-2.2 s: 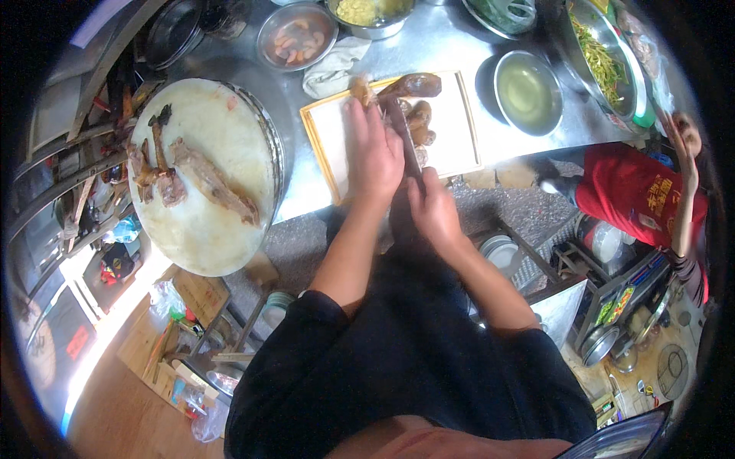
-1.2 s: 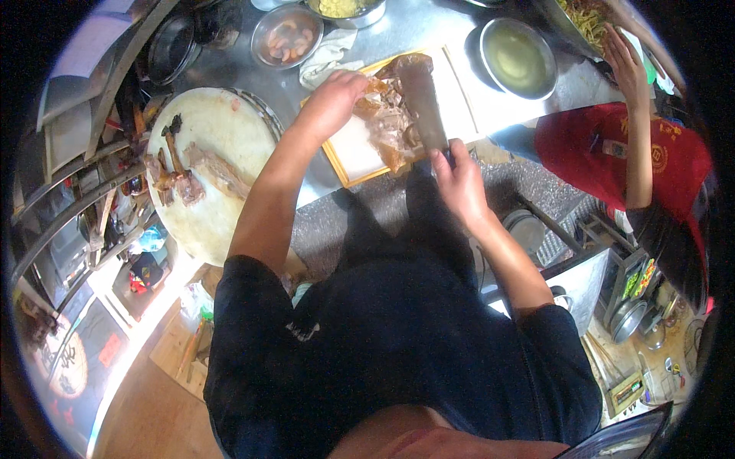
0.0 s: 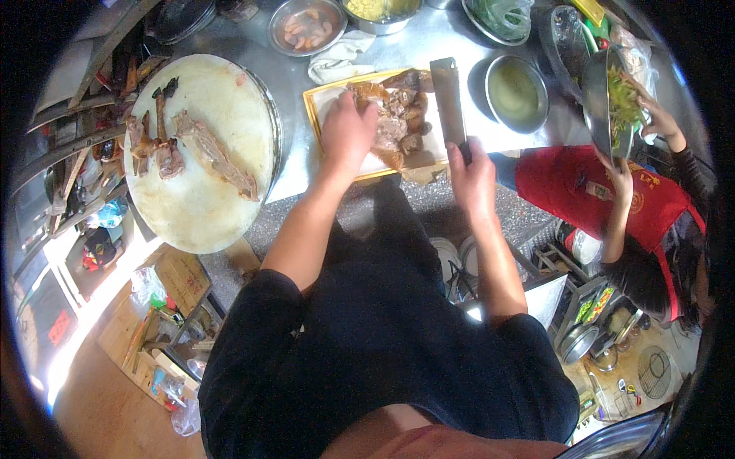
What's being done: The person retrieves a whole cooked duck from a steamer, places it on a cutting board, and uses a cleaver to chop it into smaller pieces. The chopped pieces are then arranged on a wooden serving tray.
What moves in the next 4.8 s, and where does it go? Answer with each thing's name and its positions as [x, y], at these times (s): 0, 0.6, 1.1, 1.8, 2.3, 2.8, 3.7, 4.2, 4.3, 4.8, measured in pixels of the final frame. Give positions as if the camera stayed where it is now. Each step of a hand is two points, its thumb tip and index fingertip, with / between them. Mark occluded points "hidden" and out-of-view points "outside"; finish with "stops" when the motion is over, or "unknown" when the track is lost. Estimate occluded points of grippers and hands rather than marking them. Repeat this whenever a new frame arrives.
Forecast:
steel cleaver with black handle: [450, 109] [454, 117] [449, 109] [319, 87] [182, 175] [169, 182] [193, 175] [187, 179] [185, 178] [161, 176]
long slab of cooked duck: [216, 155] [216, 155] [216, 155] [175, 177] [155, 238] [157, 232] [150, 242] [149, 246] stops
left hand: [375, 108]/[352, 98] [406, 80]/[407, 66] [382, 79]/[382, 73] [215, 161]/[204, 143] [205, 203]/[195, 188] [216, 202]/[206, 188] [206, 205]/[198, 196] [202, 209]/[194, 201] [201, 214]/[194, 206] [203, 216]/[195, 209]
right hand: [452, 146]/[461, 147] [457, 154]/[466, 148] [455, 148]/[460, 145] [340, 139]/[348, 130] [217, 203]/[225, 195] [204, 207]/[213, 198] [222, 190]/[232, 182] [212, 194]/[225, 187] [207, 191]/[220, 184] [196, 205]/[204, 197]

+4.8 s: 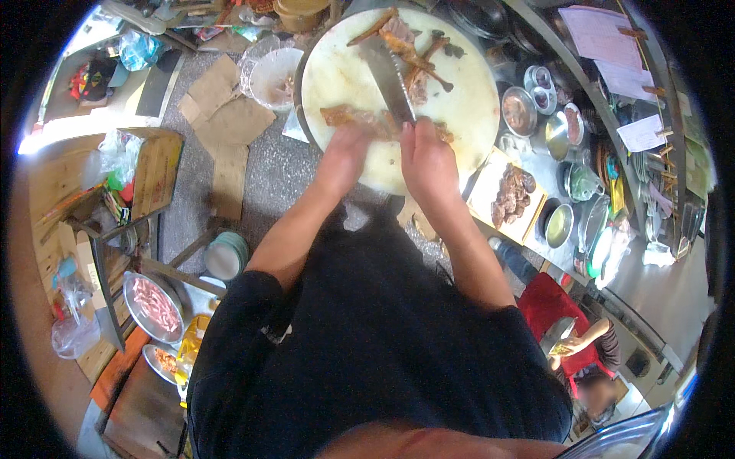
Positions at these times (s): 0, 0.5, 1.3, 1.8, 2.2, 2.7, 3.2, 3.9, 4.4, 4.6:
steel cleaver with black handle: [389, 83] [362, 104] [457, 146] [410, 203] [404, 167] [397, 147] [519, 236] [536, 233] stops
long slab of cooked duck: [381, 123] [391, 125] [393, 128] [421, 139] [424, 140] [422, 134] [531, 215] [524, 200] [518, 209] [514, 206]
left hand: [365, 146]/[373, 136] [338, 124]/[339, 117] [342, 123]/[343, 114] [383, 152]/[422, 131] [392, 159]/[425, 138] [390, 149]/[415, 129] [521, 234]/[539, 221] [526, 216]/[531, 201] [507, 232]/[512, 228] [502, 236]/[509, 229]
right hand: [402, 140]/[409, 141] [377, 136]/[388, 138] [445, 177]/[445, 180] [389, 216]/[379, 219] [374, 175]/[364, 175] [357, 162]/[353, 165] [496, 242]/[488, 239] [529, 251]/[524, 252] stops

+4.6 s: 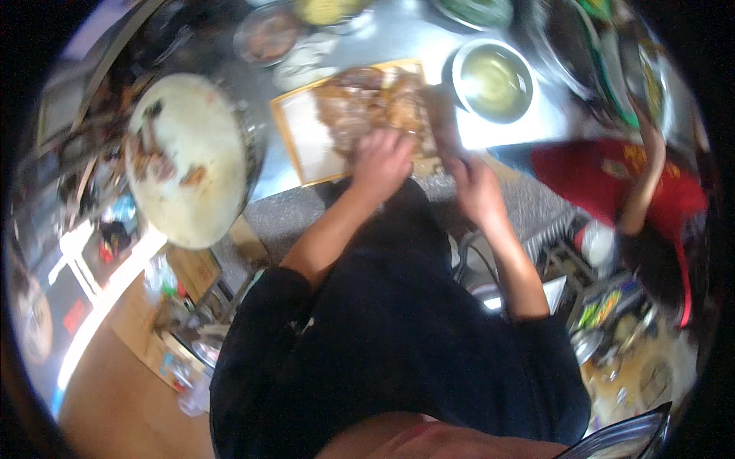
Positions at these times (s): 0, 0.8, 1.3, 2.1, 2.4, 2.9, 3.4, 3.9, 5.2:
steel cleaver with black handle: [443, 124] [202, 130] [205, 135] [205, 135] [205, 135] [205, 135] [205, 135] [193, 132] hidden
small chunk of duck: [194, 177] [197, 178] [402, 158] [398, 135] [397, 134] [399, 132] hidden hidden hidden
left hand: [408, 161]/[415, 145] [206, 181]/[199, 167] [387, 174]/[390, 149] [358, 146]/[358, 132] [364, 146]/[362, 132] [372, 151]/[371, 136] [398, 127]/[391, 111] [152, 173]/[153, 171] [154, 177]/[150, 169]
right hand: [458, 160]/[461, 158] [237, 153]/[230, 140] [398, 159]/[402, 150] [398, 145]/[407, 138] [400, 143]/[407, 139] [395, 140]/[398, 135] [414, 101]/[412, 97] [192, 142]/[187, 136] [137, 165]/[153, 148]

